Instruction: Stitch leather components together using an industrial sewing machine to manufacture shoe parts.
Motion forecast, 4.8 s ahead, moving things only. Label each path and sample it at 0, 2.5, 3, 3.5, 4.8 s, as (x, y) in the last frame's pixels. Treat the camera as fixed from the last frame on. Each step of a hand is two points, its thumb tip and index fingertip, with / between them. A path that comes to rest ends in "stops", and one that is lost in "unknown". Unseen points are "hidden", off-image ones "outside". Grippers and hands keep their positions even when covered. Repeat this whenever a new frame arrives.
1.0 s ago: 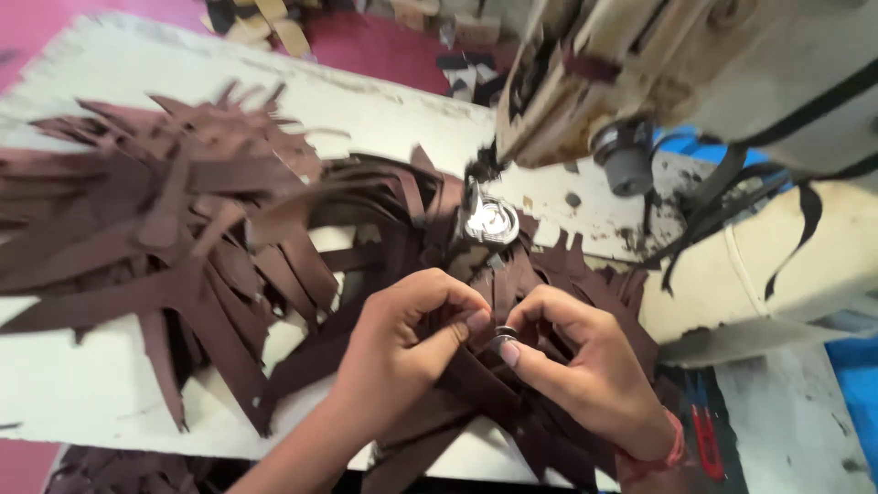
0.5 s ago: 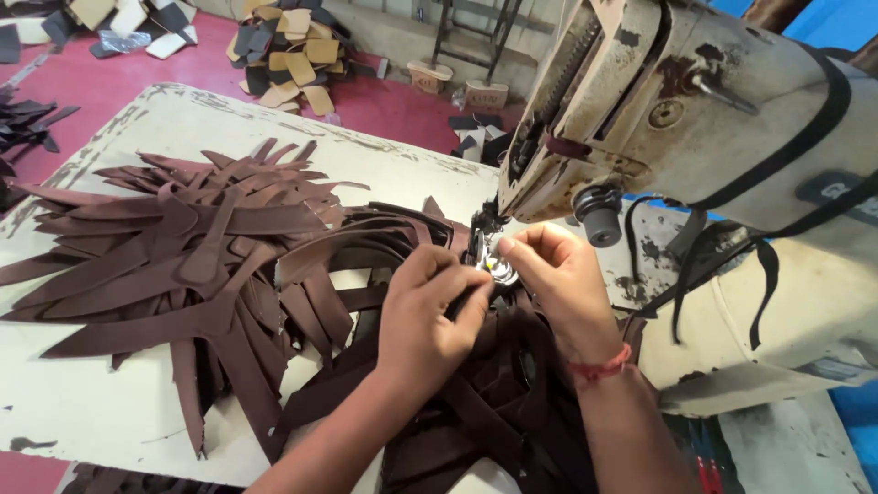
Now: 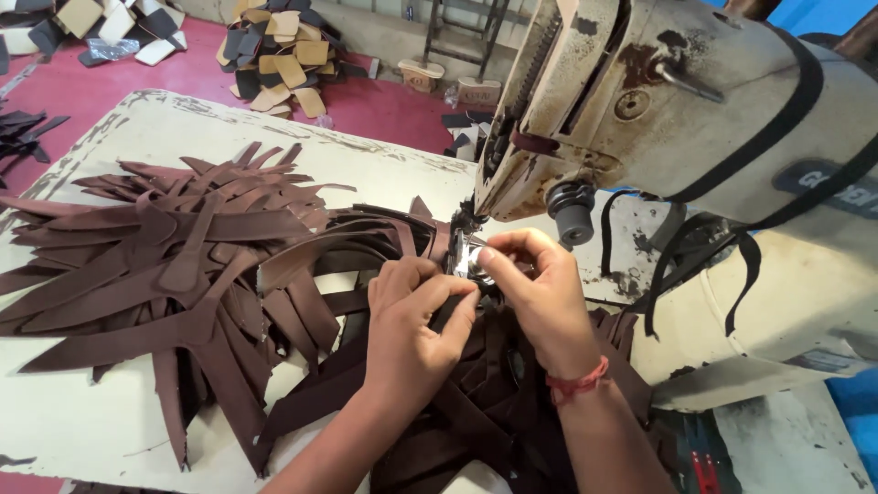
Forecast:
left hand: (473, 303)/(468, 291) (464, 299)/(430, 247) (440, 308)/(434, 299) (450, 348)/(442, 320) (422, 267)/(414, 271)

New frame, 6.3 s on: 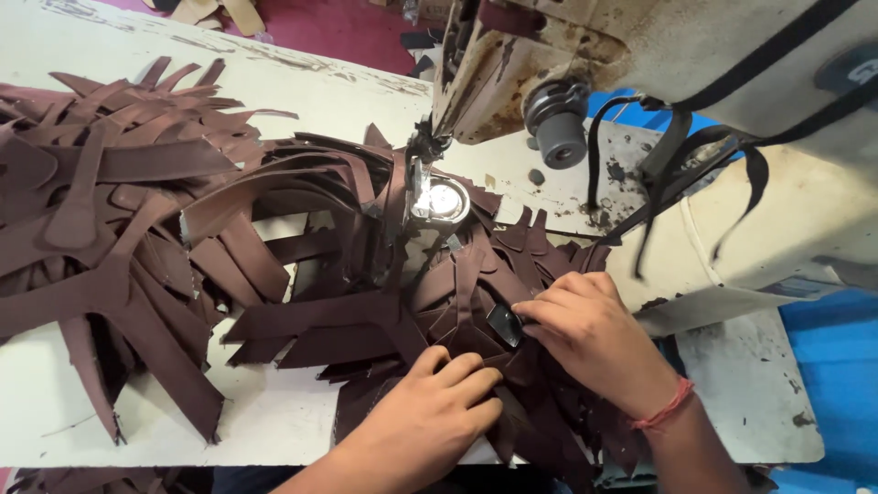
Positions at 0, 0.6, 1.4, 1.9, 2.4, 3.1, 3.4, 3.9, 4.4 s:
shiny metal bobbin cover plate: (505, 325) (492, 322) (472, 193) (470, 196) (453, 194) stops
brown Y-shaped leather strap: (391, 313) (391, 313) (391, 313) (391, 313) (396, 307) (401, 286) (410, 280) (422, 232) (427, 267)
left hand: (473, 430)/(482, 412) (473, 432)/(487, 411) (461, 389)/(474, 366) (390, 269)/(380, 241) (393, 257)/(381, 248) (415, 211)/(433, 184) (411, 206)/(416, 212) (427, 178)/(453, 173) (429, 238)/(417, 205)
right hand: (536, 332)/(520, 311) (512, 349)/(488, 303) (497, 181)/(489, 158) (474, 175)/(455, 172) (458, 245)/(467, 217) (458, 227)/(454, 191) (458, 207)/(462, 167) (458, 202)/(466, 159) (454, 201)/(458, 190)

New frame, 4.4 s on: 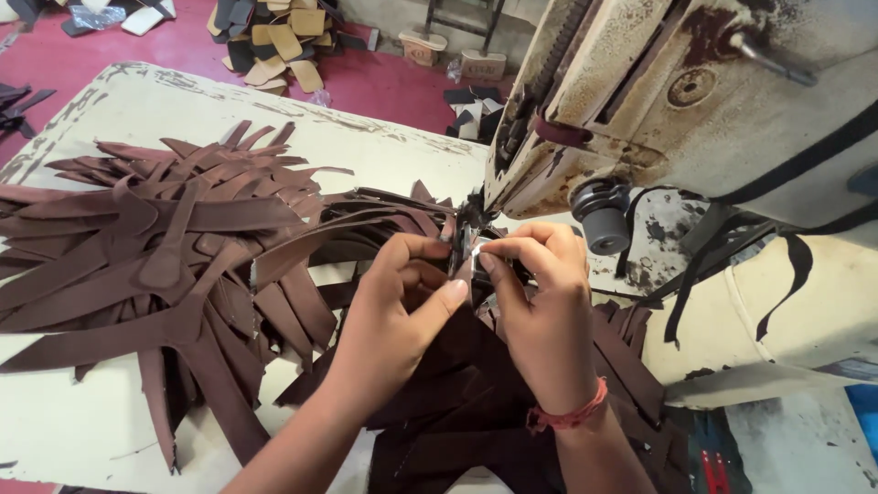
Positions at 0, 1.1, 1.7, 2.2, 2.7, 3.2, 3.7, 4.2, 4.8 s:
brown Y-shaped leather strap: (460, 322) (459, 331) (461, 295) (466, 268) (456, 244) (453, 266) (461, 254) (444, 250) (439, 246)
left hand: (462, 293)/(452, 261) (449, 338)/(445, 313) (444, 291)/(448, 276) (448, 250)/(468, 233) (441, 243)/(453, 230) (438, 262)/(427, 243) (430, 247)/(416, 255) (428, 281)/(409, 294) (441, 292)/(430, 307)
right hand: (488, 260)/(491, 250) (489, 249)/(491, 248) (489, 343)/(504, 306) (471, 323)/(494, 275) (485, 292)/(497, 247) (473, 349)/(481, 288) (525, 312)/(498, 268) (523, 251)/(492, 227) (470, 300)/(474, 268)

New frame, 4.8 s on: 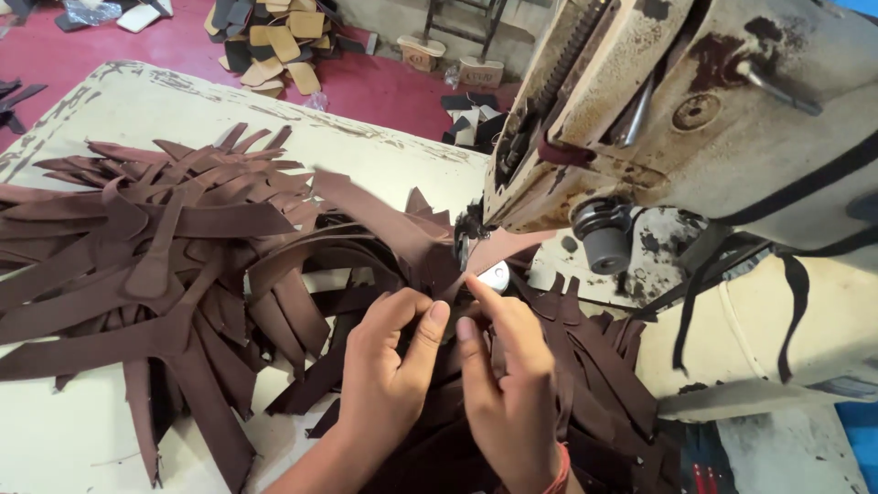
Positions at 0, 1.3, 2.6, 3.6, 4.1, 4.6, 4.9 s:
brown Y-shaped leather strap: (442, 263) (418, 242) hidden hidden hidden hidden hidden
brown Y-shaped leather strap: hidden (493, 423) (451, 400) (445, 374) (447, 370) (445, 366) (442, 355)
left hand: (442, 310)/(430, 324) (442, 346)/(433, 294) (465, 336)/(466, 372) (453, 320)/(446, 330) (454, 302)/(449, 328) (443, 323)/(434, 330) (445, 325)/(433, 328)
right hand: (472, 319)/(477, 287) (518, 443)/(536, 402) (478, 439)/(483, 412) (472, 393)/(469, 368) (475, 392)/(471, 366) (471, 417)/(485, 371) (497, 420)/(508, 374)

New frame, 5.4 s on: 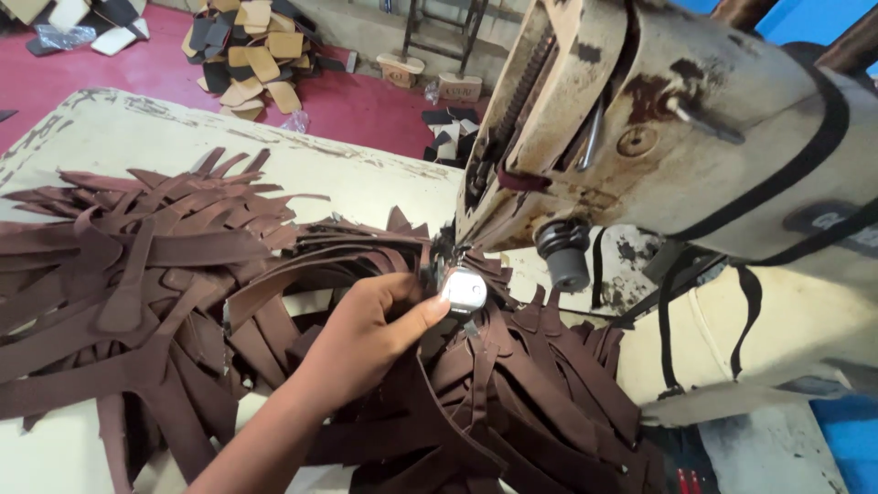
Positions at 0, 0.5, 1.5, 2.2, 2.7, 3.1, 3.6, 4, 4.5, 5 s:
shiny metal bobbin cover plate: (466, 291) (466, 291) (466, 291) (466, 291) (466, 291) (473, 284) (471, 287) (488, 297) (504, 290) (493, 280)
brown Y-shaped leather strap: (409, 368) (417, 369) (385, 377) (404, 346) (409, 439) stops
left hand: (444, 310)/(446, 313) (453, 309)/(461, 307) (404, 354)/(386, 394) (418, 274)/(439, 260) (411, 432)/(424, 372) (426, 410)/(437, 346) (417, 310)/(432, 288) (384, 322)/(393, 303) (389, 411)/(398, 394) (376, 437)/(377, 428)
right hand: (677, 457)/(677, 391) (631, 372)/(633, 344) (694, 418)/(695, 394) (700, 444)/(700, 407) (612, 385)/(615, 344) (494, 273)/(488, 272) (488, 289)/(491, 293) (513, 300)/(502, 280) (510, 312)/(503, 289) (512, 288)/(513, 301)

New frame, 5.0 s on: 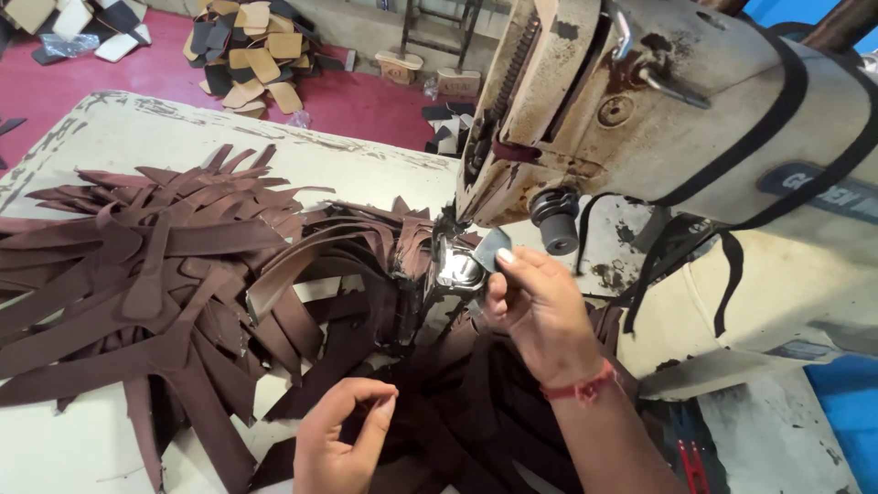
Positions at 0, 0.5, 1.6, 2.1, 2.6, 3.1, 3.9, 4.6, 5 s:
left hand: (384, 402)/(385, 393) (398, 416)/(397, 408) (490, 449)/(517, 416) (505, 464)/(531, 432) (489, 487)/(510, 464) (479, 479)/(481, 462) (474, 484)/(479, 464) (459, 382)/(475, 369) (476, 425)/(493, 420)
right hand: (510, 255)/(511, 267) (504, 267)/(493, 280) (542, 355)/(546, 345) (557, 340)/(562, 327) (485, 275)/(473, 255) (485, 237)/(485, 232) (500, 226)/(483, 232) (495, 458)/(504, 462) (531, 449)/(525, 446)

